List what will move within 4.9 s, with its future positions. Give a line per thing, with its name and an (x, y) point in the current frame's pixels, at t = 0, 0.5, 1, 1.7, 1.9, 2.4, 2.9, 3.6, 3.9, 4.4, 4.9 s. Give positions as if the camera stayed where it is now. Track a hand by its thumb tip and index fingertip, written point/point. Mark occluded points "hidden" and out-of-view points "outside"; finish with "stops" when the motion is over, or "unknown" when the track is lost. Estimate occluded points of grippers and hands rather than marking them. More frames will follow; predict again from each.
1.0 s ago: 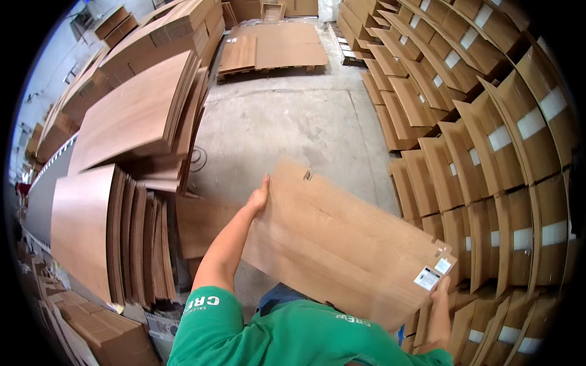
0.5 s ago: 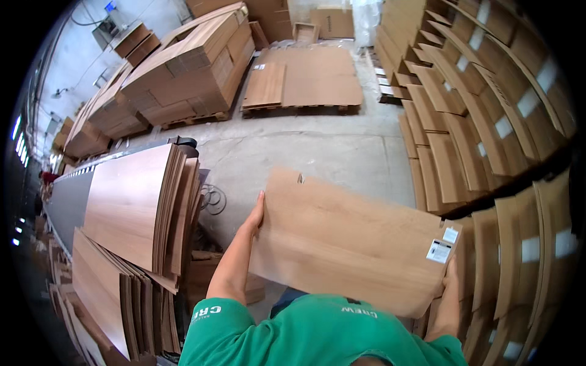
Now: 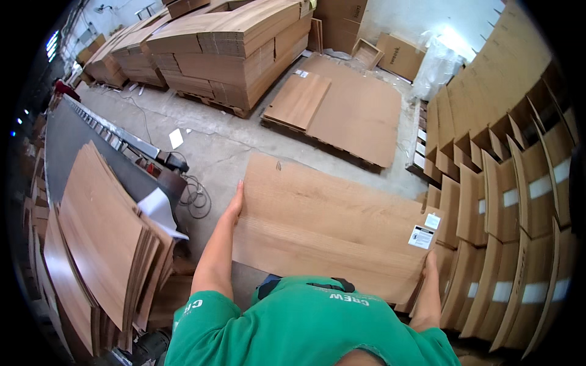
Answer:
wooden panel with white labels: (335, 231) (324, 145) (300, 100) (299, 102) (300, 103) (299, 110) (293, 101) (293, 103) (293, 103) (293, 103) hidden
left hand: (240, 188)/(251, 194) (240, 131)/(248, 141) (234, 125)/(242, 134) (263, 129)/(267, 138) (265, 126)/(269, 136) (266, 128)/(271, 138) (268, 130)/(274, 137) (286, 193)/(294, 199) (357, 211)/(364, 209) (398, 225)/(402, 225) (350, 334)/(352, 330)
right hand: (433, 244)/(421, 245) (405, 132)/(400, 140) (349, 67)/(353, 75) (315, 73)/(319, 79) (315, 73)/(317, 79) (311, 74)/(314, 79) (316, 83)/(315, 81) (334, 86)/(335, 88) (331, 114)/(333, 115) (334, 143)/(336, 141) (294, 217)/(297, 215)

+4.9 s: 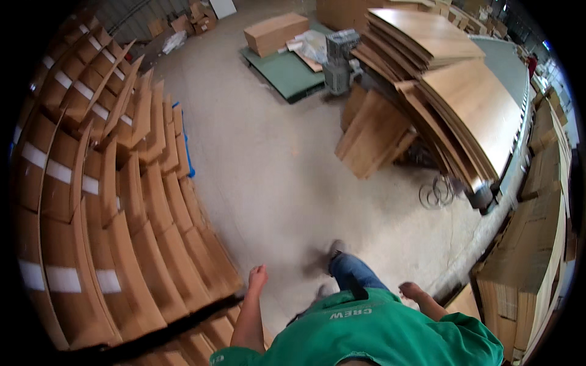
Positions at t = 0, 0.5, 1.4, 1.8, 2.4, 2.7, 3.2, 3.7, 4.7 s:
left hand: (261, 267)/(263, 272) (239, 242)/(236, 246) (228, 88)/(224, 92) (265, 48)/(263, 52) (333, 20)/(331, 23) (342, 20)/(341, 21) (356, 20)/(351, 20) (398, 46)/(396, 47) (417, 65)/(419, 68)
right hand: (398, 287)/(397, 290) (335, 164)/(336, 166) (301, 62)/(303, 67) (316, 46)/(316, 50) (336, 48)/(336, 54) (345, 48)/(345, 52) (349, 35)/(347, 38) (358, 64)/(357, 64) (362, 87)/(359, 92)

